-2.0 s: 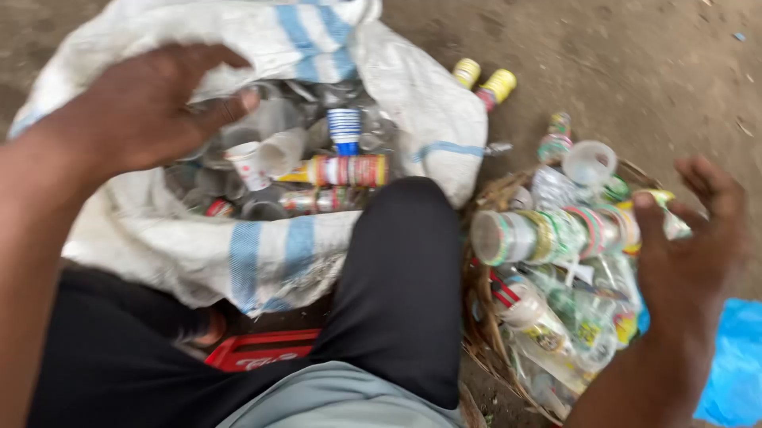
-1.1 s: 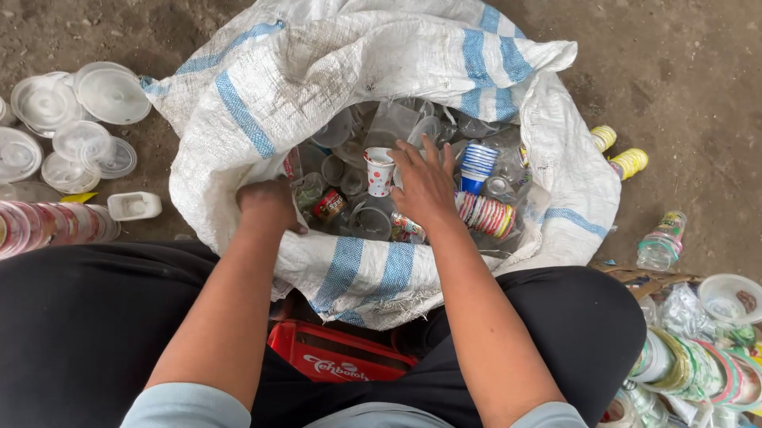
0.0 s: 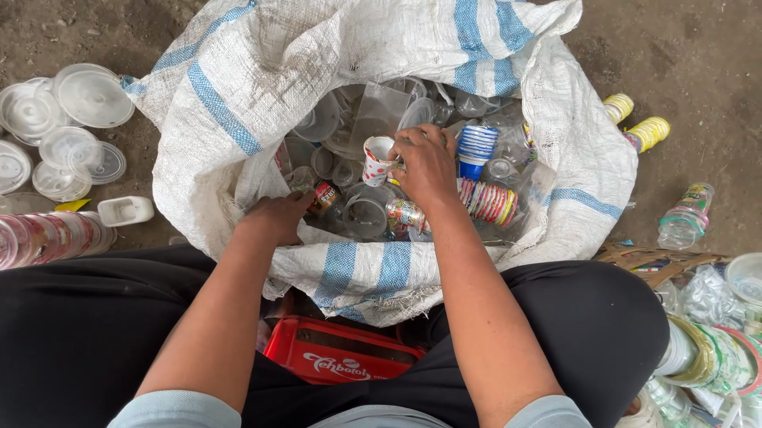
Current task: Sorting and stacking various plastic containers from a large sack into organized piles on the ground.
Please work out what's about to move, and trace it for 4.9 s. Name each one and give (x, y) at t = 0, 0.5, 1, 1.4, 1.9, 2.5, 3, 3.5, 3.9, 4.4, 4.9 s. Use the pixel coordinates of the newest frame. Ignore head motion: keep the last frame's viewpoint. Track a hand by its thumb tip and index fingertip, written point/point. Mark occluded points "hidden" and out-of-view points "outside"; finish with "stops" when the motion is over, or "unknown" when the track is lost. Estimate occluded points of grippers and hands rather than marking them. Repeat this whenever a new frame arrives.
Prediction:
white paper cup with red dots: (379, 160) (369, 174) stops
round clear plastic container: (366, 215) (366, 215) (373, 203) (367, 209) (359, 216) (365, 225) (355, 216) (53, 72) (69, 167) (15, 174) (15, 174)
stack of clear plastic cups: hidden (404, 164) (433, 153) stops
stack of colorful cups with yellow end: (480, 200) (480, 200) (449, 187) (473, 213) stops
left hand: (297, 243)/(314, 189) (318, 241)/(316, 205) (359, 227)/(381, 213) (345, 221)/(364, 192) (348, 204)/(345, 196) (384, 228)/(361, 199) (383, 231)/(368, 185) (64, 50)/(73, 52) (84, 158)/(86, 161) (59, 111)/(73, 112) (275, 264)/(278, 85)
right hand: (395, 174)/(393, 162) (402, 173)/(401, 158) (429, 194)/(426, 187) (398, 204)/(398, 185) (399, 200)/(402, 194) (391, 205)/(388, 194) (378, 204)/(381, 168) (402, 200)/(391, 195) (397, 246)/(373, 231) (405, 212)/(399, 210) (411, 226)/(395, 206)

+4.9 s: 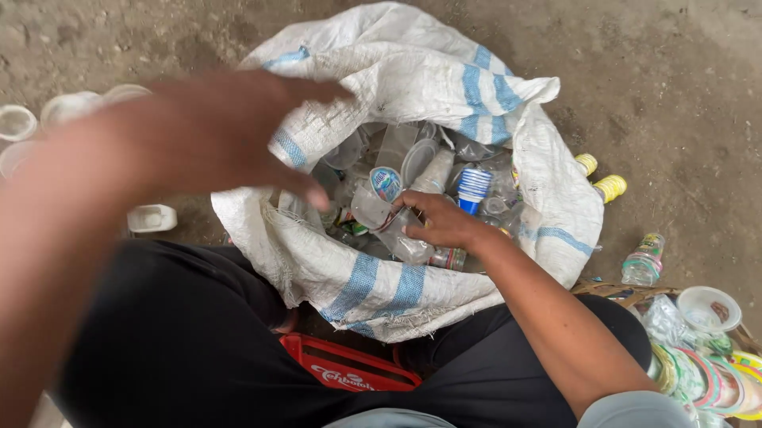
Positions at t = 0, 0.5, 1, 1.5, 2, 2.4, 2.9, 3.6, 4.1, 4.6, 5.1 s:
small clear plastic water cup: (376, 200) (382, 208) (351, 213) (396, 197) (390, 204) (438, 179) (380, 201) (389, 196) (390, 189) (397, 172) (355, 158)
blue foil cup seal: (385, 183) (366, 192) (348, 200) (395, 195) (403, 188) (461, 166) (381, 199) (393, 191) (407, 184) (436, 163) (580, 129)
crumpled clear cup with red rim: (404, 237) (439, 242) (417, 237) hidden hidden hidden hidden hidden hidden hidden hidden
left hand: (324, 224)/(337, 98) (378, 232)/(380, 194) (358, 215)/(349, 193) (410, 240)/(392, 181) (394, 237)/(392, 186) (373, 235)/(374, 152) (402, 225)/(390, 195) (407, 226)/(398, 166) (408, 206)/(395, 170) (429, 188)/(400, 149) (381, 184)/(347, 138)
right hand: (407, 231)/(395, 213) (438, 227)/(416, 206) (426, 230)/(404, 208) (397, 227)/(407, 208) (413, 199)/(407, 204) (461, 171)/(463, 173) (379, 209)/(387, 209) (392, 191)/(391, 183) (411, 168)/(405, 172) (452, 150)/(452, 158) (594, 119)/(608, 120)

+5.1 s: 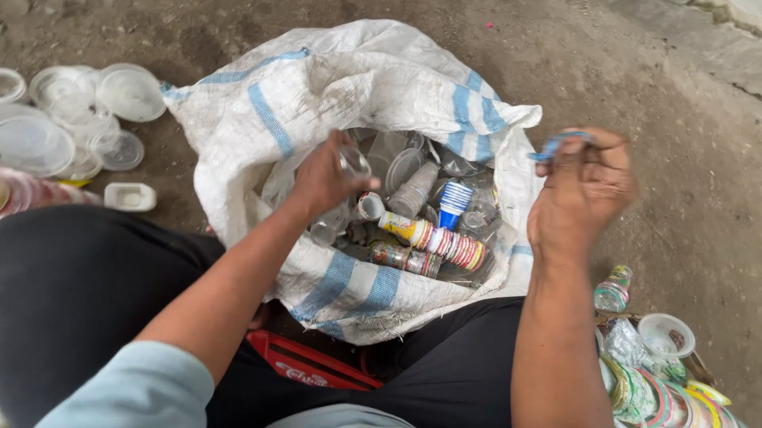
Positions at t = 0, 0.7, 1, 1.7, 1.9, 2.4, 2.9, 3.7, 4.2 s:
small clear plastic water cup: (354, 164) (377, 207) (377, 207) (415, 162) (422, 167) (379, 181) (397, 172) (350, 176) (375, 194)
blue foil cup seal: (557, 146) (406, 161) (247, 122) hidden hidden hidden hidden hidden hidden
left hand: (376, 189)/(349, 144) (406, 170)/(412, 161) (277, 125)/(272, 116) (138, 402)/(141, 407) (104, 403)/(124, 415) (293, 258)/(266, 198) (387, 195)/(382, 193) (338, 174)/(298, 146) (382, 196)/(367, 159)
right hand: (569, 137)/(580, 139) (416, 162)/(426, 151) (387, 195)/(387, 164) (430, 177)/(435, 152) (428, 176)/(437, 158) (393, 193)/(389, 170) (415, 161)/(407, 152) (411, 195)/(409, 173) (417, 172)/(405, 162)

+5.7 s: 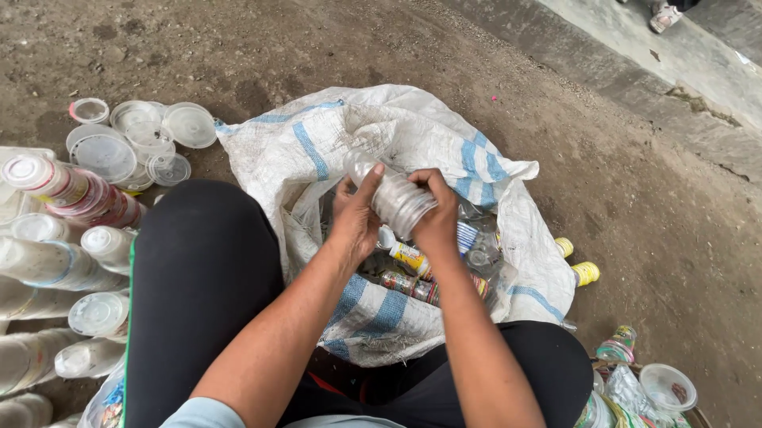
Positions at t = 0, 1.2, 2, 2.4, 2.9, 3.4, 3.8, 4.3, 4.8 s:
small clear plastic water cup: (367, 174) (345, 188) hidden hidden hidden hidden hidden hidden hidden
stack of clear plastic cups: (399, 201) (372, 213) (442, 213) hidden hidden hidden hidden hidden (422, 243)
crumpled clear plastic cup: hidden hidden (354, 225) (397, 209) (402, 199) (398, 221) (406, 225) (390, 213) (447, 198)
left hand: (382, 169)/(360, 173) (351, 164)/(342, 165) (350, 244)/(352, 216) (399, 230)/(396, 192) (368, 156)/(383, 179) (391, 175)/(390, 176) (397, 179)/(396, 182) (373, 171)/(369, 174) (415, 192)/(421, 186)
right hand: (393, 198)/(407, 184) (369, 220)/(377, 189) (454, 224)/(485, 206) (413, 207)/(407, 198) (384, 231)/(382, 197) (409, 217)/(428, 207) (418, 205)/(433, 213) (400, 214)/(416, 214) (456, 194)/(467, 194)

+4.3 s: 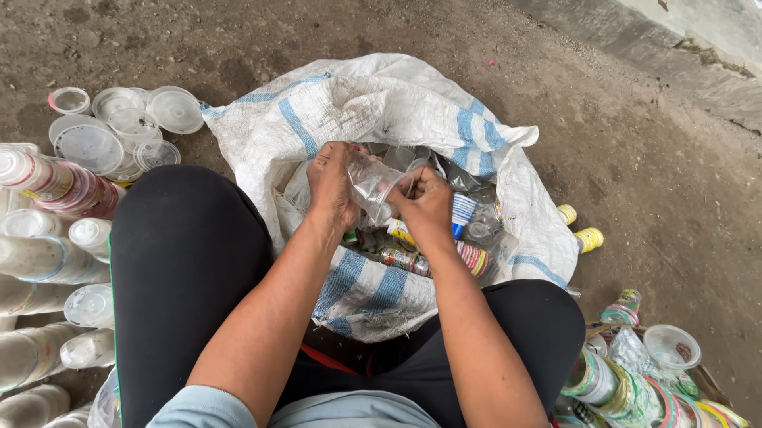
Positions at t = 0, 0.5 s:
crumpled clear plastic cup: (375, 187) (430, 169)
left hand: (354, 144)/(350, 148) (397, 162)/(404, 156)
right hand: (386, 188)/(402, 187) (441, 164)/(452, 163)

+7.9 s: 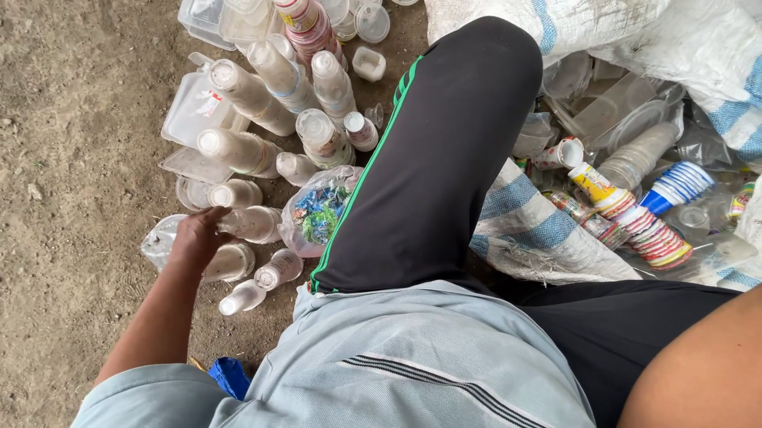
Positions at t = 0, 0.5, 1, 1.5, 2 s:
white paper cup with red dots: (562, 155) (562, 155) (562, 155) (584, 162) (569, 176)

